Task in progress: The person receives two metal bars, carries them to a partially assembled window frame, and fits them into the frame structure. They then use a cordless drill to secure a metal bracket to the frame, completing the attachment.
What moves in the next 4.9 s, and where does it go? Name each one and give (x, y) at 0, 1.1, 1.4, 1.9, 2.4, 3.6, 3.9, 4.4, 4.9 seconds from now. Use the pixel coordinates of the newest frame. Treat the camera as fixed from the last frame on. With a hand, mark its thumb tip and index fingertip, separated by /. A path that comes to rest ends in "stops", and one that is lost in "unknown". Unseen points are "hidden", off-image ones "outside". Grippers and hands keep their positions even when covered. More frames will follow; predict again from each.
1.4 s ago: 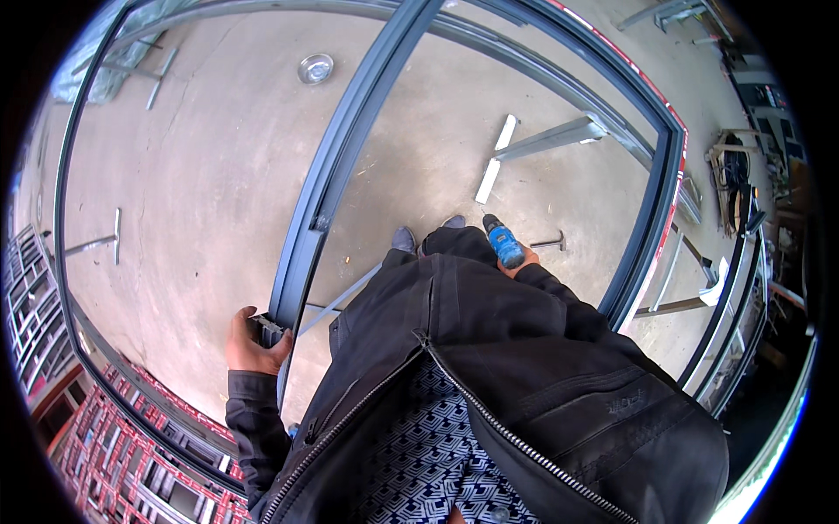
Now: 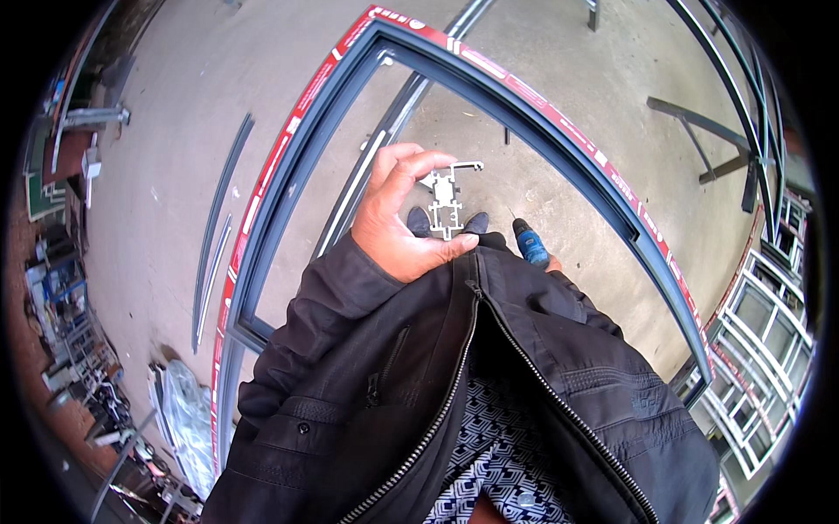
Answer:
short gray aluminum profile piece: (446, 199) (558, 181) (577, 189) (618, 207) (648, 230) (611, 197) (611, 200) (613, 209) (613, 213)
blue cordless drill: (530, 244) (546, 282) (549, 284) (551, 282) (542, 288) (506, 305) stops
left hand: (471, 242)/(448, 160) (548, 141)/(569, 186) (567, 146)/(585, 193) (607, 158)/(628, 210) (645, 175)/(658, 224) (606, 135)/(625, 200) (609, 139)/(625, 202) (610, 146)/(627, 204) (611, 153)/(627, 199)
right hand: (523, 267)/(537, 245) (534, 294)/(541, 288) (537, 295)/(542, 292) (541, 294)/(544, 290) (526, 298)/(537, 297) (488, 310)/(505, 312) stops

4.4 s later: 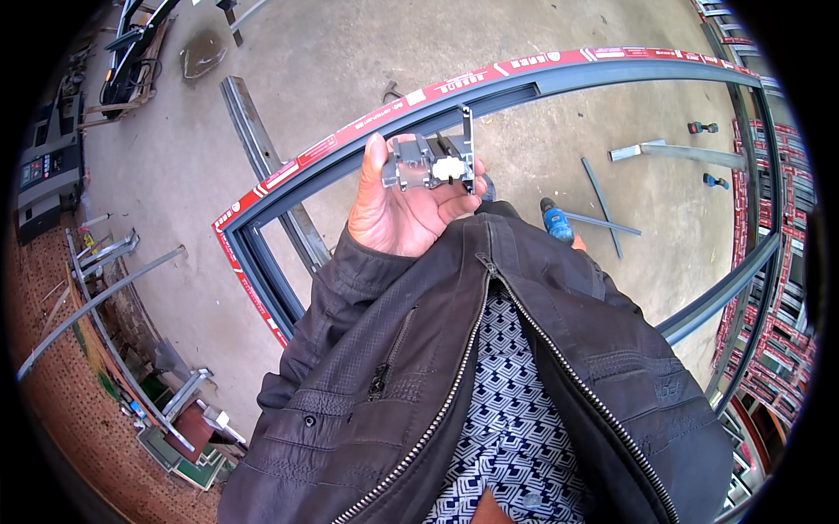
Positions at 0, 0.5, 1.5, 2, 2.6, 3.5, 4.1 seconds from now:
short gray aluminum profile piece: (433, 161) (438, 162) (448, 156) (456, 139) (473, 132) (499, 118) (512, 113)
left hand: (357, 139)/(442, 133) (367, 139)/(431, 135) (372, 140)/(462, 138) (386, 129)/(471, 132) (430, 114)/(481, 129) (491, 105)/(497, 114) (513, 104)/(509, 116)
right hand: (547, 245)/(563, 227) (545, 248)/(562, 230) (546, 250)/(562, 233) (546, 252)/(562, 238) (548, 255)/(561, 245) (553, 246)/(564, 235) (560, 235)/(567, 223)

